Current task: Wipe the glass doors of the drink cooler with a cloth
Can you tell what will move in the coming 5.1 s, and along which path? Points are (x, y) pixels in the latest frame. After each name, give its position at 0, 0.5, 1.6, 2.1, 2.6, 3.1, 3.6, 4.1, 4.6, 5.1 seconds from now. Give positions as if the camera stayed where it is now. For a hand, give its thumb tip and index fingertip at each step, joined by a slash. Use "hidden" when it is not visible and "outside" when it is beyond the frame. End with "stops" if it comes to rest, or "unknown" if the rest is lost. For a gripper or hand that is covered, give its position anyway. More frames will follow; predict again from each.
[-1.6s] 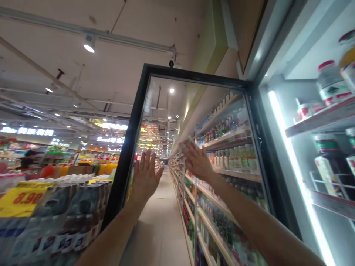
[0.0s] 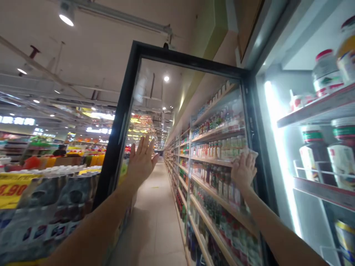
small white cloth: (248, 157) (186, 137) (171, 137) (226, 120) (241, 128) (236, 128) (225, 127) (202, 129) (202, 137) (207, 146)
left hand: (156, 155)/(154, 141) (143, 161)/(145, 146) (154, 148)/(148, 134) (151, 129)/(143, 116) (166, 129)/(156, 115) (167, 130)/(155, 115) (174, 137)/(165, 123) (178, 141)/(170, 126) (177, 145)/(173, 130) (176, 155)/(174, 140)
right hand: (230, 161)/(235, 151) (179, 155)/(177, 143) (169, 150)/(165, 139) (210, 123)/(214, 115) (229, 128)/(233, 122) (222, 133)/(225, 124) (211, 134)/(215, 125) (199, 142)/(199, 132) (202, 148)/(202, 136) (208, 160)/(206, 147)

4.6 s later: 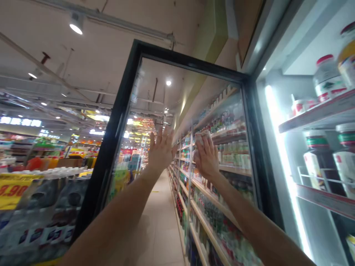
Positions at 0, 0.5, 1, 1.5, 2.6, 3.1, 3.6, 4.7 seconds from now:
small white cloth: (202, 140) (208, 149) (201, 148) (203, 144) (243, 154) (236, 155) (235, 170) (198, 212)
left hand: (177, 147)/(173, 133) (176, 158)/(174, 143) (175, 158)/(173, 143) (175, 158)/(174, 143) (177, 158)/(174, 143) (176, 158)/(174, 142) (178, 183)/(179, 165) (176, 208)/(176, 187)
right hand: (202, 151)/(203, 139) (208, 163)/(207, 150) (201, 162)/(199, 150) (199, 159)/(199, 147) (228, 159)/(234, 149) (222, 164)/(227, 153) (221, 182)/(226, 168) (202, 230)/(198, 211)

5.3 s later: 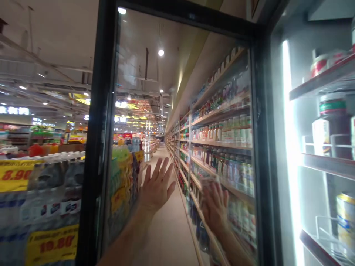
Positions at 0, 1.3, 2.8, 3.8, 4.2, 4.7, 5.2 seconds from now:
small white cloth: (210, 186) (200, 172) (221, 156) (223, 154) (209, 145) (216, 137) (212, 134)
left hand: (175, 181)/(173, 163) (174, 179)/(174, 163) (175, 180)/(174, 164) (175, 181)/(174, 164) (174, 180)/(173, 164) (173, 180)/(172, 165) (227, 144)/(225, 132)
right hand: (208, 202)/(207, 189) (203, 186)/(201, 173) (216, 170)/(218, 156) (215, 168)/(216, 154) (207, 157)/(207, 143) (207, 152)/(207, 139) (217, 156)/(226, 140)

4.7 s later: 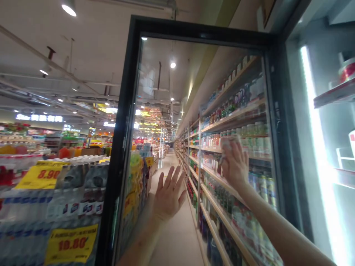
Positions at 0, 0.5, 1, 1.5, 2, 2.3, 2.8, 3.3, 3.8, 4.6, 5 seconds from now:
small white cloth: (230, 146) (226, 143) (160, 105) (175, 115) (162, 132) (178, 159) (142, 153) (174, 151) (178, 131) (181, 122) (175, 124)
left hand: (184, 189)/(184, 173) (242, 154)/(239, 141) (189, 118)/(180, 104) (200, 139)/(195, 122) (185, 155)/(182, 138) (186, 181)/(188, 164) (168, 175)/(165, 159) (189, 175)/(189, 158) (192, 153)/(192, 137) (200, 141)/(195, 124) (193, 137)/(187, 122)
right hand: (220, 161)/(220, 148) (231, 166)/(241, 150) (243, 161)/(252, 146) (237, 160)/(244, 144) (237, 159)/(243, 145) (237, 159)/(242, 144) (235, 159)/(241, 146) (235, 159)/(240, 146) (236, 160)/(240, 146) (235, 160)/(237, 146) (232, 159)/(235, 145)

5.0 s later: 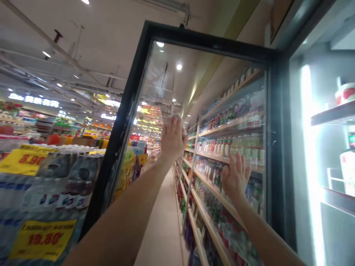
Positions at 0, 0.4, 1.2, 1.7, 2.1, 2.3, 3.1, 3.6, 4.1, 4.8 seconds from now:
small white cloth: (174, 123) (194, 125) (186, 126) (183, 119) (186, 127) (159, 123) (158, 147) (167, 165) (161, 129) (182, 149)
left hand: (190, 138)/(186, 122) (202, 140)/(202, 126) (189, 139)/(189, 125) (187, 131)/(188, 118) (189, 143)/(191, 128) (176, 141)/(173, 125) (167, 167)/(168, 150) (164, 179)/(170, 162) (173, 154)/(174, 136) (180, 165)/(187, 148)
right hand: (226, 166)/(231, 152) (225, 167)/(230, 153) (209, 151)/(214, 137) (208, 150)/(214, 137) (208, 150)/(214, 137) (208, 151)/(214, 137) (208, 150)/(213, 138) (209, 150)/(215, 138) stops

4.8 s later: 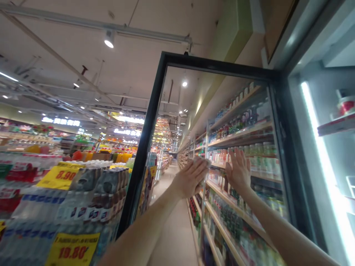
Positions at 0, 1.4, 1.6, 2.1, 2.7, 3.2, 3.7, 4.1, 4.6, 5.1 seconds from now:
small white cloth: (201, 163) (210, 154) (196, 143) (206, 154) (204, 140) (226, 143) (219, 144) (213, 152) (227, 154) (216, 165)
left hand: (201, 177)/(206, 162) (213, 171)/(216, 155) (208, 165)/(208, 149) (208, 169)/(211, 153) (208, 164)/(205, 142) (182, 157)/(180, 143) (190, 157)/(183, 142) (193, 160)/(194, 148) (195, 162)/(194, 148) (194, 167)/(192, 152)
right hand: (227, 163)/(230, 150) (228, 163)/(229, 150) (228, 163)/(229, 150) (230, 163)/(229, 151) (213, 164)/(211, 148) (222, 158)/(222, 146) (218, 158)/(214, 147) (214, 170)/(211, 157) (228, 170)/(226, 158) (223, 180)/(217, 167)

